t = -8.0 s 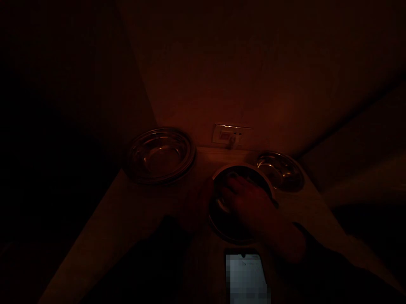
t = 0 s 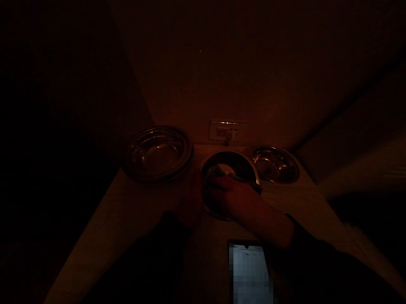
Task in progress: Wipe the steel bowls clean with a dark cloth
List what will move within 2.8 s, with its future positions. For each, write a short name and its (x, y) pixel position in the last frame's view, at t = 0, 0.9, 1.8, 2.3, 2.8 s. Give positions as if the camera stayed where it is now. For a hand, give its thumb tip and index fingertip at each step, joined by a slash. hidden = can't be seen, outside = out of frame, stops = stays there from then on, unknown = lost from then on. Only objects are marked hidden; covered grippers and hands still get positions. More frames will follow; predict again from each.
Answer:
dark cloth: (219, 186) (227, 193) (220, 190) (219, 186) (221, 191)
right hand: (217, 196)/(206, 191) (233, 207)/(217, 213) (224, 205)/(208, 205) (220, 202)/(204, 198) (229, 203)/(210, 200)

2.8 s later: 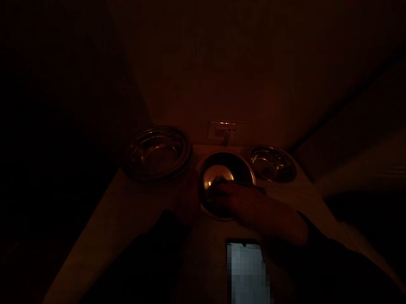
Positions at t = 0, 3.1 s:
right hand: (227, 202)/(208, 199) (218, 216)/(203, 211)

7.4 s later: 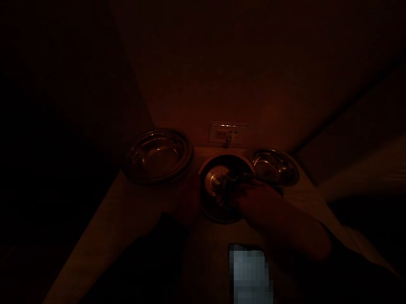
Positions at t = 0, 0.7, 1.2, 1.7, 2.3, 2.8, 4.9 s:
dark cloth: (235, 187) (234, 189) (221, 180) (215, 191) (213, 193) (216, 198) (234, 182)
right hand: (237, 203)/(229, 207) (239, 206)/(230, 210) (224, 195)/(209, 188) (212, 207)/(201, 205) (218, 213)/(205, 215) (218, 211)/(211, 215) (243, 203)/(234, 205)

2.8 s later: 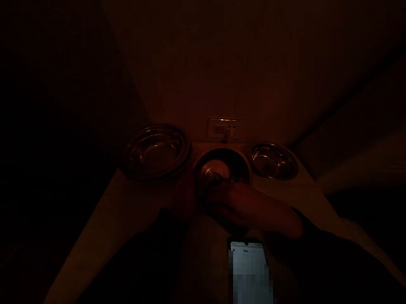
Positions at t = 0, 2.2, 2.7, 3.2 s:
deep steel bowl: (223, 181) hidden (217, 172) (219, 174)
dark cloth: (214, 193) (233, 177) (233, 179) (230, 182)
right hand: (216, 206)/(210, 210) (242, 197)/(233, 200) (239, 201)/(233, 204) (236, 207)/(225, 205)

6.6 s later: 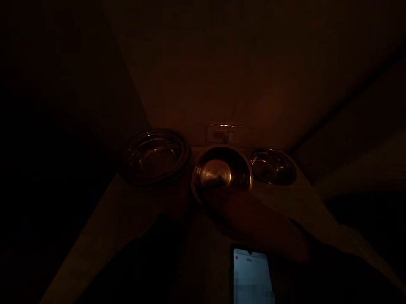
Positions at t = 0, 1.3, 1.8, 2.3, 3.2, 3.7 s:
deep steel bowl: (222, 177) (225, 171) (220, 170) (215, 169) (219, 177) (218, 176)
dark cloth: (216, 194) (215, 207) (214, 195) (221, 183) (218, 197) (218, 197)
left hand: (191, 166)/(201, 165) (201, 174)/(211, 167) unknown
right hand: (216, 214)/(201, 201) (207, 188)/(198, 186) (209, 203)/(197, 193) (218, 206)/(204, 200) (215, 203)/(203, 199) (220, 211)/(203, 200)

